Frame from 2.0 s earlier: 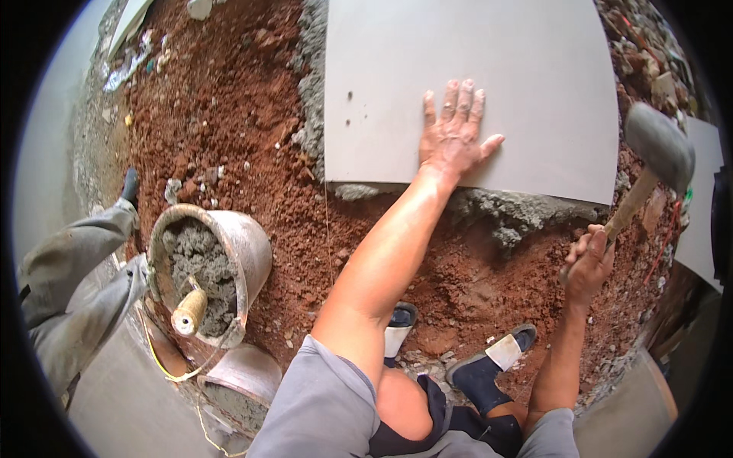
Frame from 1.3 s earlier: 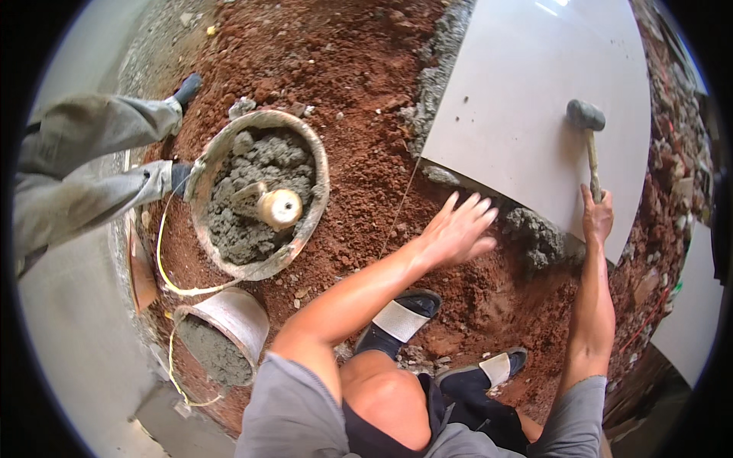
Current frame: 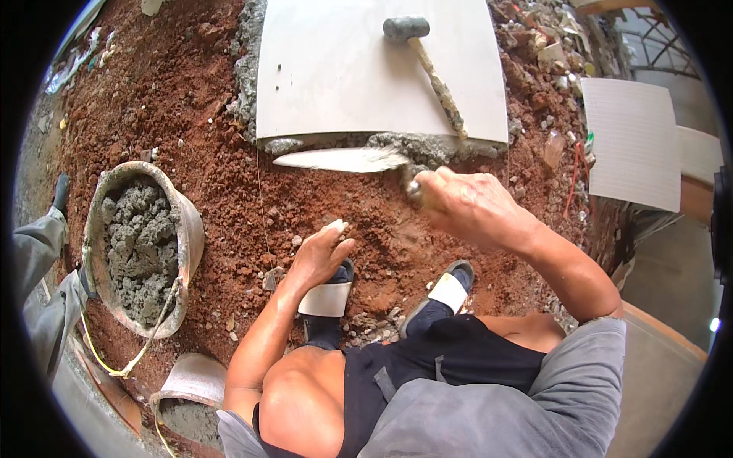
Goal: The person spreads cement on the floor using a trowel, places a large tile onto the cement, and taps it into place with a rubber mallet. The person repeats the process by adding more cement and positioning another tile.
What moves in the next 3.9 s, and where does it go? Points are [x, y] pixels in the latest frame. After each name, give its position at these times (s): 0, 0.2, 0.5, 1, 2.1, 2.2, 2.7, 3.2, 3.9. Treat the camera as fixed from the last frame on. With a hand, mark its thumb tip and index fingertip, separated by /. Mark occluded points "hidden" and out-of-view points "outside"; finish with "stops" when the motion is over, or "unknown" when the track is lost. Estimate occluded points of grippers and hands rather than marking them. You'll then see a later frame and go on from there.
steel trowel with wooden handle: [361, 161] [378, 155] [421, 147] [476, 176] [422, 181] [406, 164] [312, 153] [480, 156] [516, 184]
left hand: [350, 245]/[341, 227] [357, 247]/[345, 230] [361, 243]/[350, 226] [351, 239]/[342, 224] [344, 241]/[335, 227] [344, 240]/[335, 227] [347, 236]/[340, 223] [341, 237]/[334, 225] [338, 228]/[331, 216]
right hand: [429, 207]/[426, 186] [430, 187]/[430, 170] [459, 175]/[459, 162] [499, 213]/[502, 213] [459, 207]/[463, 198] [446, 197]/[449, 188] [366, 177]/[367, 171] [508, 185]/[511, 176] [519, 223]/[522, 225]

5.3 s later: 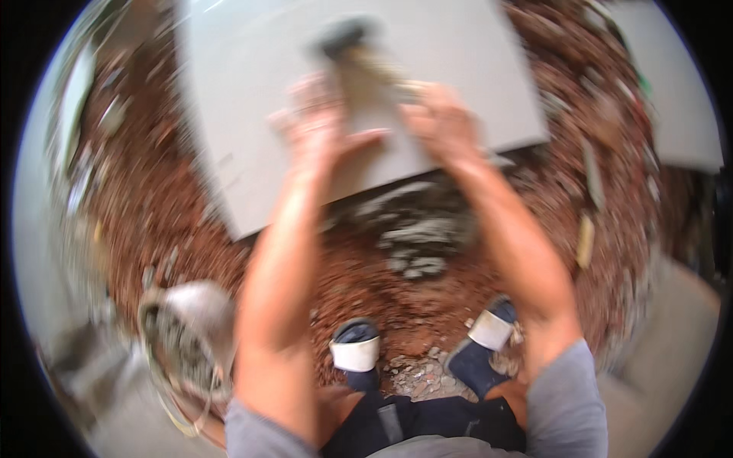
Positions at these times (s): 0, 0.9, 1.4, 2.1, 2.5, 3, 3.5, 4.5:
rubber mallet with wooden handle: [369, 63] [468, 102] [471, 74] [425, 102] [469, 113] [512, 169] [509, 178] [513, 186]
right hand: [409, 113]/[422, 106] [452, 166]/[463, 164] [477, 168]/[484, 167] [423, 185]/[441, 168] [455, 204]/[461, 186] [485, 240]/[488, 225] [486, 248]/[489, 233] [488, 257]/[492, 238]

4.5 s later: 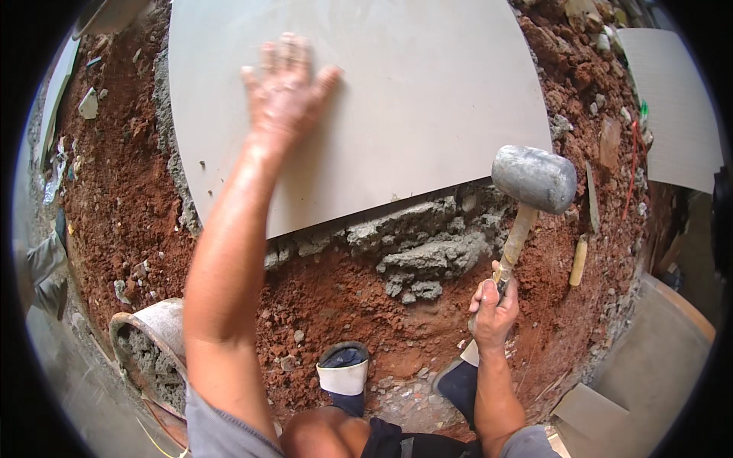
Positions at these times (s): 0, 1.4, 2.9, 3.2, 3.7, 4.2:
rubber mallet with wooden handle: [526, 213] [442, 119] outside outside outside outside
left hand: [341, 86]/[318, 52] [343, 175]/[277, 113] [369, 38]/outside [374, 31]/outside unknown
right hand: [490, 283]/[493, 262] [433, 221]/[441, 207] [450, 59]/[459, 54] outside/[425, 5] outside/[398, 3] [405, 7]/[431, 28]

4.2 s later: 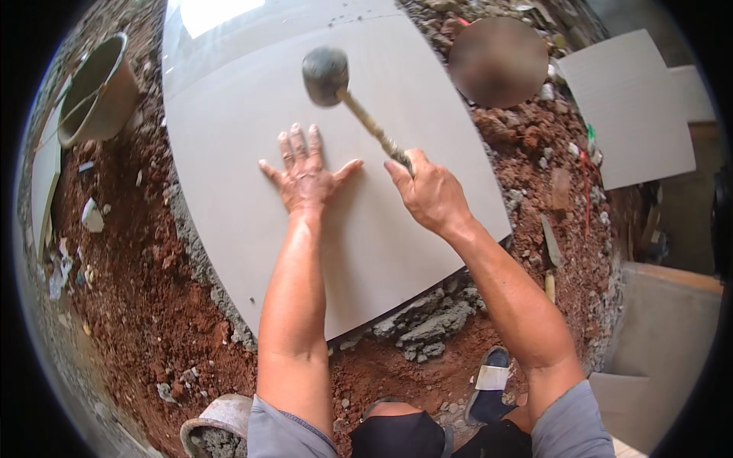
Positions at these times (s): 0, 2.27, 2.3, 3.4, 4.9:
rubber mallet with wooden handle: [349, 103] [571, 211] stops
large light grey tile: [330, 166] [330, 166] [330, 166] [316, 141] [328, 167]
left hand: [358, 163]/[310, 128] [266, 363]/[274, 369] [264, 359]/[272, 365] [257, 344]/[266, 348] [244, 325]/[256, 342]
right hand: [392, 164]/[410, 172] [506, 284]/[501, 276] [508, 282]/[503, 275] [499, 220]/[501, 212] [497, 204]/[496, 216]

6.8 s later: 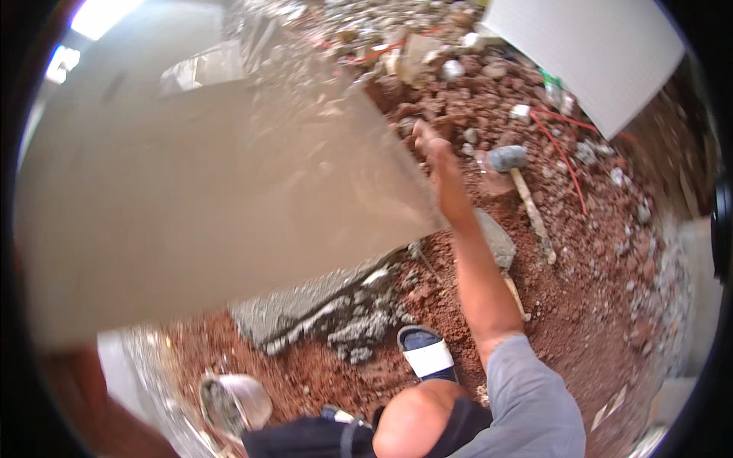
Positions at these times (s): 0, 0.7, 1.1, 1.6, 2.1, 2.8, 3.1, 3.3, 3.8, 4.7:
steel trowel with wooden handle: [499, 250] [499, 250] [499, 250] [499, 250] [499, 250] [499, 250] [499, 250] [499, 250] [499, 250] [263, 357]
large light grey tile: [223, 183] [512, 58] [495, 93] [477, 96] [470, 102] [465, 107] [449, 96] stops
right hand: [424, 146]/[422, 131] [608, 64]/[593, 80] [598, 102]/[595, 106] [580, 112]/[581, 138] [575, 123]/[578, 150] [577, 130]/[572, 147] [576, 179]/[574, 182] [539, 251]/[546, 246] [508, 300]/[517, 294] [277, 378]/[272, 366]

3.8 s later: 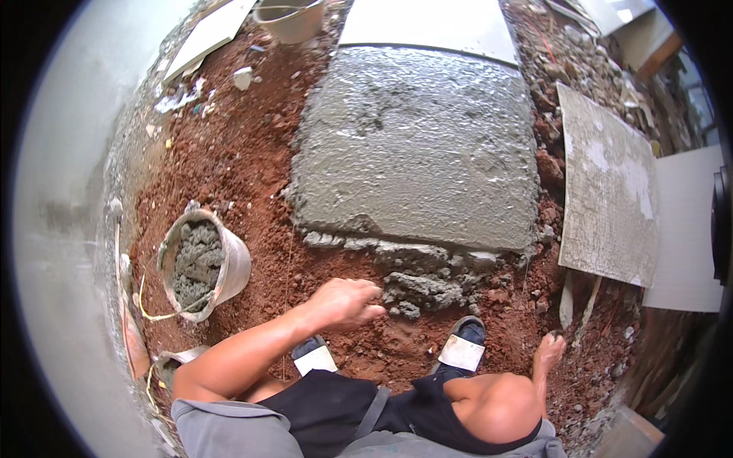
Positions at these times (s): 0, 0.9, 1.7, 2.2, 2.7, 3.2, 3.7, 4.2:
steel trowel with wooden handle: [566, 309] [386, 239] [231, 249] [284, 245] [440, 108] [438, 99] [402, 151] [416, 117]
left hand: [381, 313]/[375, 295] [266, 311]/[271, 306] [259, 321]/[267, 316] [272, 234]/[269, 223] [268, 191]/[251, 193] [269, 193]/[250, 196] stops
right hand: [529, 348]/[532, 349] [378, 294]/[384, 276] [215, 260]/[234, 252] [290, 262]/[305, 253] [419, 144]/[433, 141] [434, 101]/[450, 112] [411, 149]/[430, 161] [406, 118]/[411, 133]

